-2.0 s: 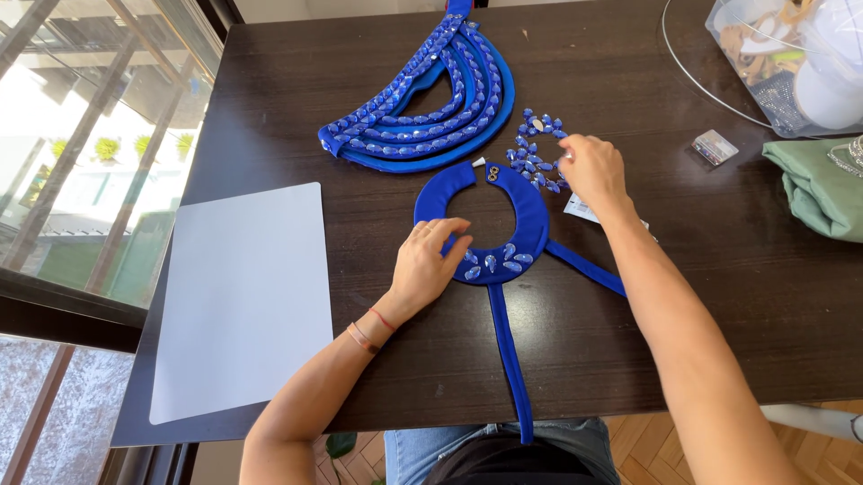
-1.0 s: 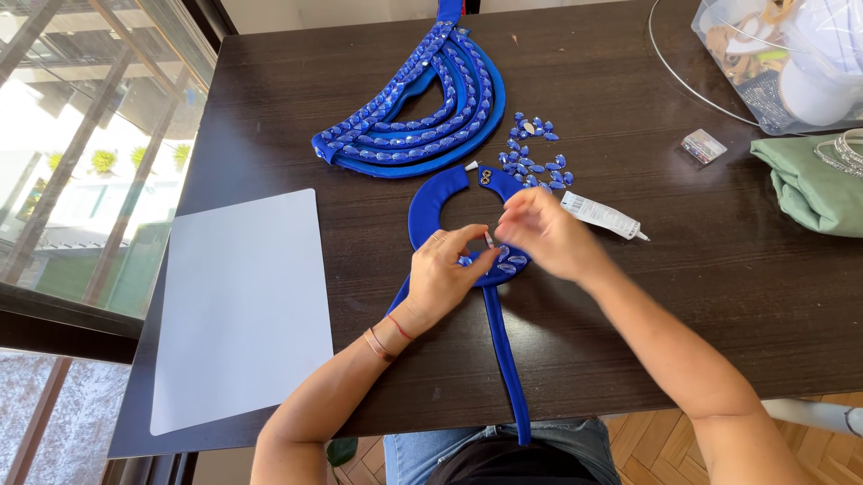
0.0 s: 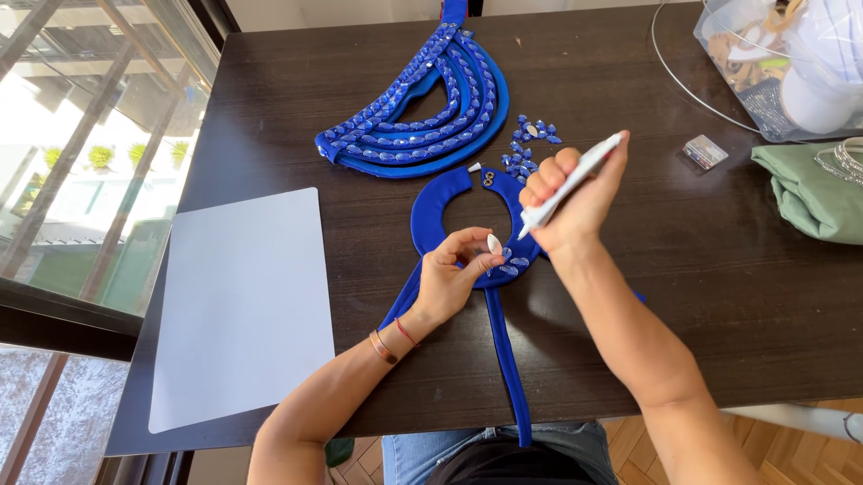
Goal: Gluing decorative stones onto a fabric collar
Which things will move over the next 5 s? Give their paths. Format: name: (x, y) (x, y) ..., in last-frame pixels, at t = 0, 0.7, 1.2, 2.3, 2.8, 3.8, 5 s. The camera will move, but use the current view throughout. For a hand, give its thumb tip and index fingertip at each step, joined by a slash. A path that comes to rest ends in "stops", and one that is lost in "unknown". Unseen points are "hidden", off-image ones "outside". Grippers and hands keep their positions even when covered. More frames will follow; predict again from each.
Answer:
white glue tube: (572, 182) (553, 206) (555, 204) (584, 170) (619, 196) stops
blue teardrop stone: (494, 244) (493, 243) (496, 245) (498, 247) (506, 254) (524, 254) (495, 258)
left hand: (506, 257)/(492, 230) (502, 258)/(489, 233) (505, 260)/(496, 235) (506, 262)/(494, 236) (511, 268)/(501, 237) (518, 285)/(498, 241) (456, 311)/(447, 301)
right hand: (625, 139)/(572, 174) (597, 163)/(550, 212) (598, 160)/(549, 213) (614, 134)/(585, 163) (539, 216)/(524, 221) (529, 262)/(522, 239) (503, 263)/(495, 261)

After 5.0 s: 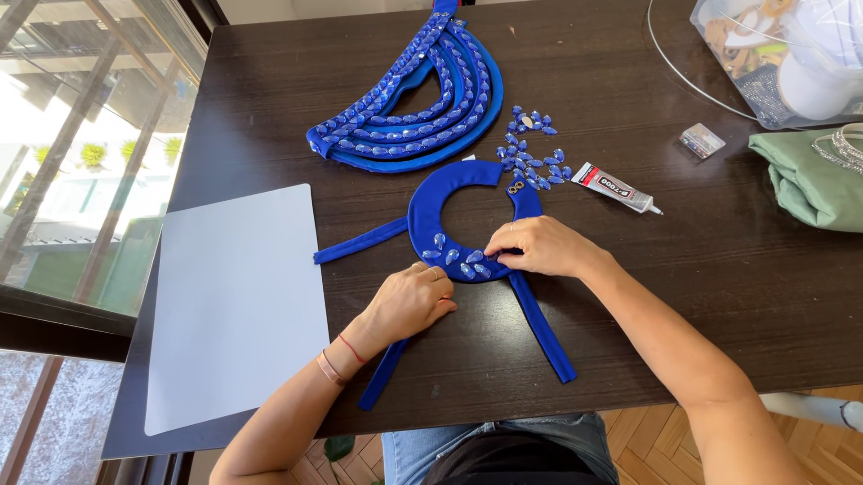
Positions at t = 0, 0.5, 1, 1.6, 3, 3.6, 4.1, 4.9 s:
white glue tube: (615, 189) (615, 189) (615, 189) (615, 189) (615, 189) (615, 189) (615, 189) (617, 158)
blue teardrop stone: hidden hidden hidden hidden hidden (510, 146) (509, 215) (494, 208)
left hand: (453, 307)/(444, 298) (453, 306)/(443, 295) (453, 305)/(444, 295) (453, 305)/(444, 294) (459, 293)/(442, 294) (467, 245)/(468, 231) (513, 227)/(509, 207) (499, 219)/(490, 204)
right hand: (500, 259)/(492, 257) (495, 260)/(494, 261) (505, 245)/(499, 245) (494, 256)/(494, 256) (519, 165)/(507, 155) (510, 146)/(510, 137) (516, 217)/(528, 182) (609, 164)/(615, 138)

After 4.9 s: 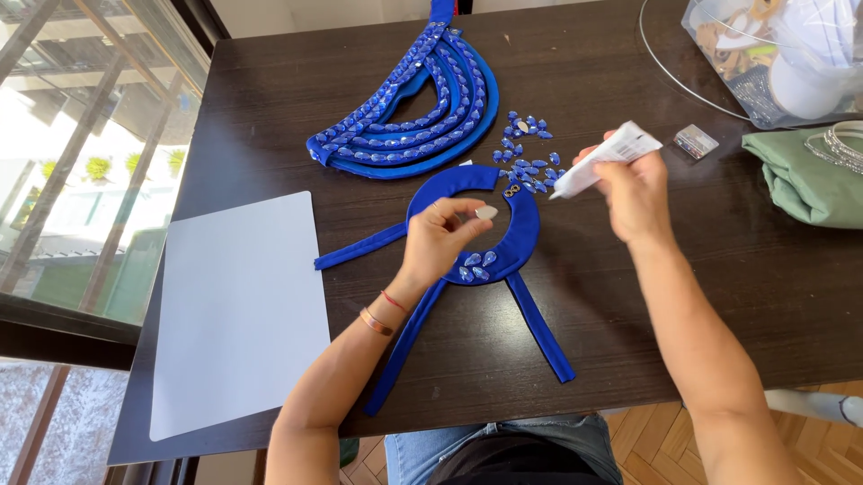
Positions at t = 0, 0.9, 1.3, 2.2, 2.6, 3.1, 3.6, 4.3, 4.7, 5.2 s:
white glue tube: (604, 160) (552, 199) (551, 199) (553, 198) (584, 181) (605, 204) stops
blue teardrop stone: (485, 212) (500, 227) (500, 224) (497, 223) (495, 222) (489, 231) (491, 237) (498, 238) (496, 248) (498, 269)
left hand: (491, 222)/(481, 207) (507, 237)/(495, 220) (506, 236)/(495, 219) (503, 235)/(491, 217) (500, 233)/(488, 216) (489, 233)/(486, 225) (489, 240)/(490, 233) (491, 238)/(490, 231) (490, 251)/(489, 246) (437, 263)/(437, 253)
right hand: (597, 166)/(603, 141) (617, 138)/(574, 184) (614, 137)/(573, 187) (619, 136)/(577, 186) (653, 120)/(603, 162) (544, 191)/(552, 171) (488, 253)/(495, 205) (504, 242)/(503, 227) (502, 248)/(506, 240) (502, 274)/(508, 265)

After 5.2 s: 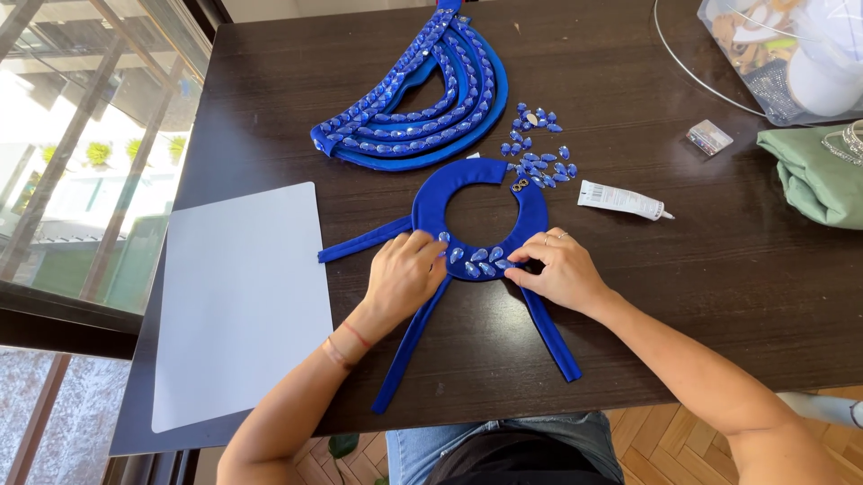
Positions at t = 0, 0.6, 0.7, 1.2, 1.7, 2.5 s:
left hand: (442, 257)/(443, 247) (444, 271)/(438, 266) (443, 270)/(437, 265) (441, 268)/(434, 263) (444, 271)/(438, 265) (427, 261)/(418, 263)
right hand: (509, 270)/(515, 260) (506, 273)/(513, 262) (507, 275)/(513, 261) (503, 267)/(505, 266) (503, 268)/(505, 267) (547, 164)/(553, 155)

